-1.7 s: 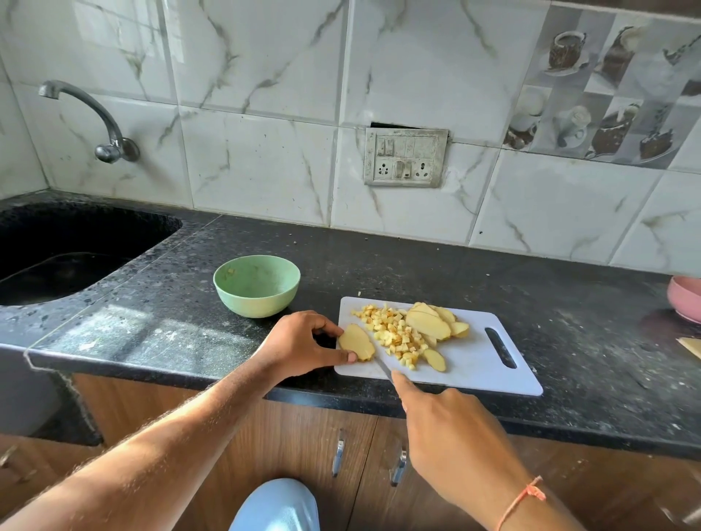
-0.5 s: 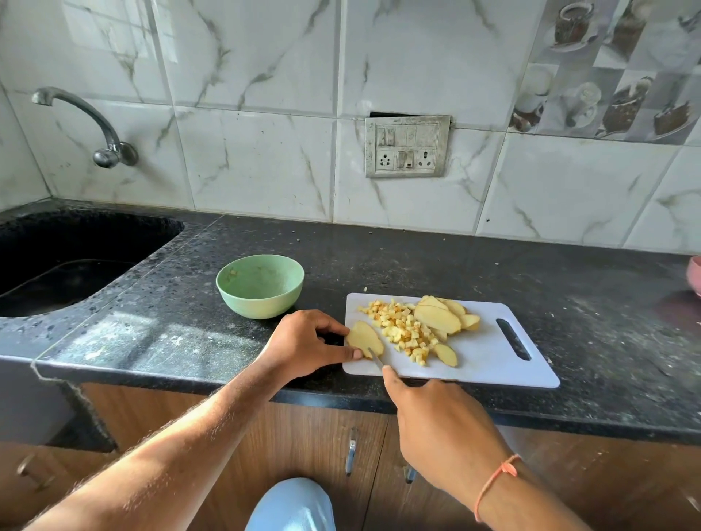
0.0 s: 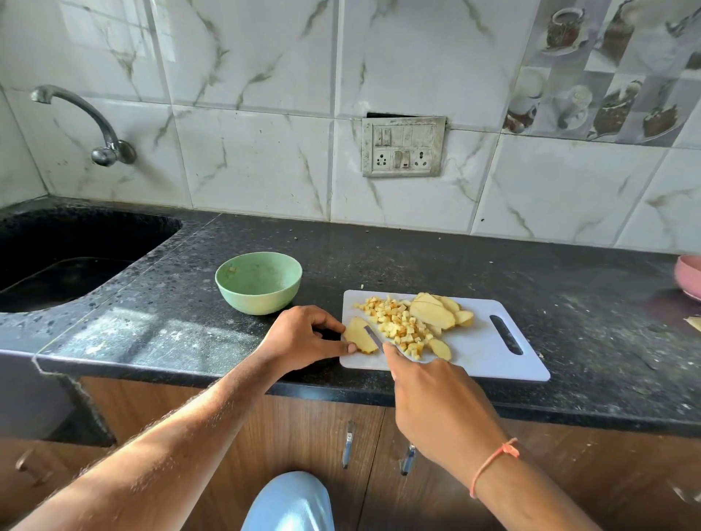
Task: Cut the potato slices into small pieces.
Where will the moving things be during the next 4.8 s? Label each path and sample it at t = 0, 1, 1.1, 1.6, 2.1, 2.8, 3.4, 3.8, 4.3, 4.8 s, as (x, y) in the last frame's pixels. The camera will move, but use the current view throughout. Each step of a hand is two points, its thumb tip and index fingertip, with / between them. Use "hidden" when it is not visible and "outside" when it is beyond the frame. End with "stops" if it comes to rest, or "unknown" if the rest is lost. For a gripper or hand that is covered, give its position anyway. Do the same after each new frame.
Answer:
small knife with yellow handle: (383, 346) (376, 368) (381, 373) (368, 340) (358, 340) (401, 359) (400, 354) (387, 342) stops
left hand: (356, 347)/(343, 333) (356, 347)/(343, 334) (355, 347)/(343, 335) (354, 347)/(342, 331) (354, 346)/(342, 317) (354, 348)/(361, 308) (356, 347)/(373, 325) (364, 348)/(351, 327) (358, 349)/(351, 323) (333, 345)/(349, 321)
right hand: (402, 370)/(384, 327) (406, 402)/(380, 349) (411, 407)/(387, 352) (386, 363)/(370, 320) (379, 362)/(358, 323) (426, 389)/(411, 334) (423, 380)/(406, 336) (402, 366)/(388, 325) stops

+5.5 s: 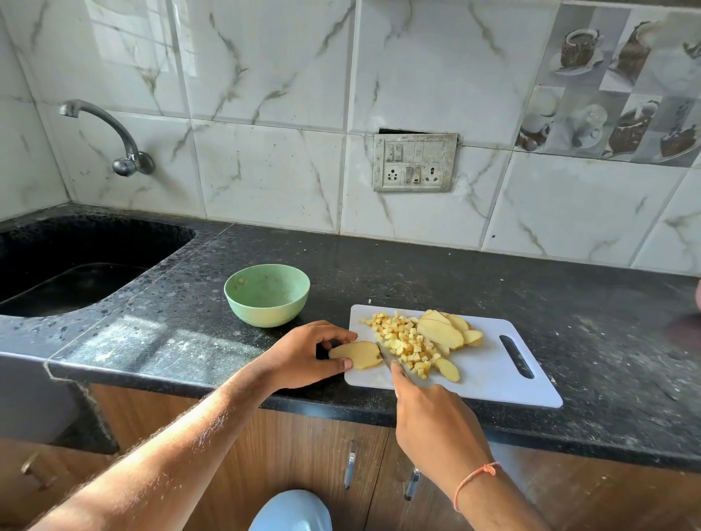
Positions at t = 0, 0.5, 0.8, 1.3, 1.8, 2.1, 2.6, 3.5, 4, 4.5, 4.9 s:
small knife with yellow handle: (392, 363) (393, 371) (392, 366) (383, 356) (385, 372) (396, 368) (373, 351) (388, 363) (382, 356) (367, 348) (379, 380)
left hand: (349, 361)/(356, 335) (349, 358)/(355, 335) (375, 369)/(362, 334) (372, 363)/(357, 339) (372, 364)/(359, 339) (372, 366)/(359, 338) (362, 365)/(355, 340) (358, 366)/(352, 341) (358, 361)/(353, 338) stops
right hand: (405, 391)/(395, 345) (395, 403)/(393, 354) (395, 393)/(394, 348) (392, 379)/(383, 337) (404, 405)/(387, 354) (412, 401)/(401, 349) (389, 377)/(375, 334) (401, 392)/(390, 344) (391, 383)/(384, 340) (386, 376)/(369, 332) (396, 422)/(381, 363)

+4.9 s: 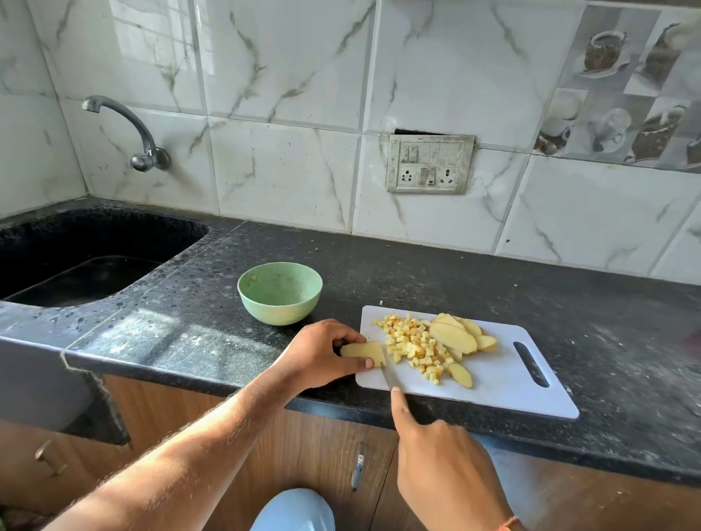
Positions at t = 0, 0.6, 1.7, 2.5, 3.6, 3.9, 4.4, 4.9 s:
small knife with yellow handle: (392, 383) (395, 371) (374, 350) (401, 366) (378, 354) (371, 350) (394, 367) (392, 354)
right hand: (408, 426)/(394, 366) (415, 408)/(406, 354) (394, 384)/(376, 336) (419, 406)/(409, 350) (391, 379)/(378, 336) (395, 385)/(375, 336) (416, 403)/(401, 352) (408, 383)/(396, 337)

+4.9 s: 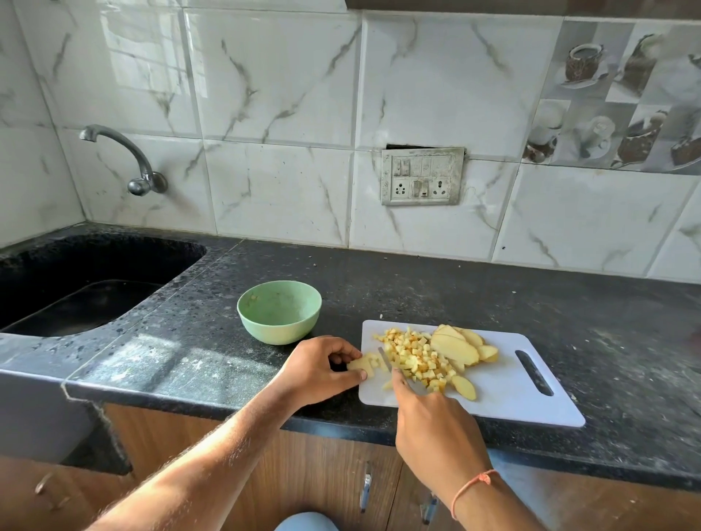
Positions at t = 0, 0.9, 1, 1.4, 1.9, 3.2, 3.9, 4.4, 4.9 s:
small knife with yellow handle: (393, 369) (384, 365) (380, 364) (373, 365) (385, 391) (372, 371) (392, 385) (386, 370) (384, 369)
right hand: (411, 398)/(397, 352) (399, 391)/(386, 349) (395, 388)/(383, 346) (392, 399)/(375, 349) (410, 432)/(389, 372) (391, 402)/(375, 353) (413, 421)/(396, 366) (407, 405)/(391, 354) (403, 401)/(390, 352)

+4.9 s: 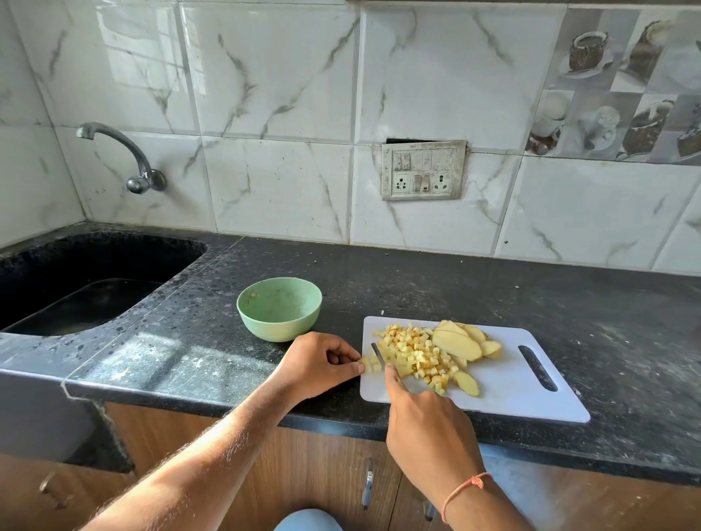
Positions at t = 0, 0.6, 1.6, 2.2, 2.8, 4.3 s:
small knife with yellow handle: (386, 366) (371, 367) (493, 326) (492, 326) (499, 324) (395, 387)
small oval potato slice: (467, 383) (467, 383) (467, 383) (467, 383) (465, 382) (356, 339)
left hand: (363, 368)/(357, 363) (365, 365)/(360, 360) (366, 365)/(362, 357) (393, 359)/(394, 351) (453, 378)/(473, 368) (356, 334)/(358, 325)
right hand: (404, 397)/(391, 348) (390, 403)/(375, 353) (509, 346)/(496, 319) (509, 345)/(499, 320) (511, 346)/(503, 319) (419, 410)/(401, 366)

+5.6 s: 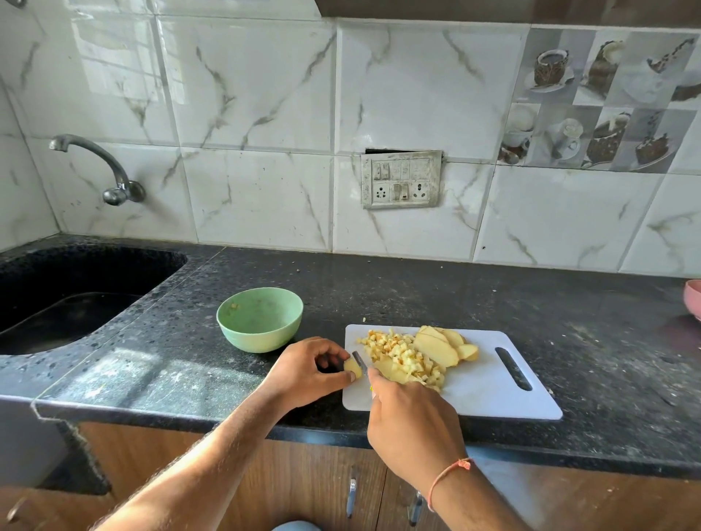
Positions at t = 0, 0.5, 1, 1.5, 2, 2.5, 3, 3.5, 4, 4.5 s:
small knife with yellow handle: (367, 370) (360, 375) (378, 396) (367, 373) (354, 375) (351, 377) (364, 388) (372, 404) (413, 371) (406, 377)
small oval potato slice: (352, 367) (350, 366) (355, 369) (350, 368) (354, 368) (355, 368) (363, 375) stops
left hand: (353, 376)/(347, 360) (353, 377)/(348, 361) (354, 378)/(347, 363) (348, 373)/(341, 363) (348, 373)/(341, 365) (348, 375)/(341, 366) (357, 384)/(346, 367) (358, 383)/(357, 360) (355, 382)/(377, 360) (371, 378)/(371, 366)
right hand: (381, 388)/(370, 351) (378, 403)/(363, 357) (401, 432)/(385, 375) (385, 404)/(372, 353) (375, 408)/(359, 357) (378, 415)/(358, 369) (396, 420)/(364, 369) (406, 452)/(375, 388) (432, 393)/(418, 358) (421, 394)/(406, 362)

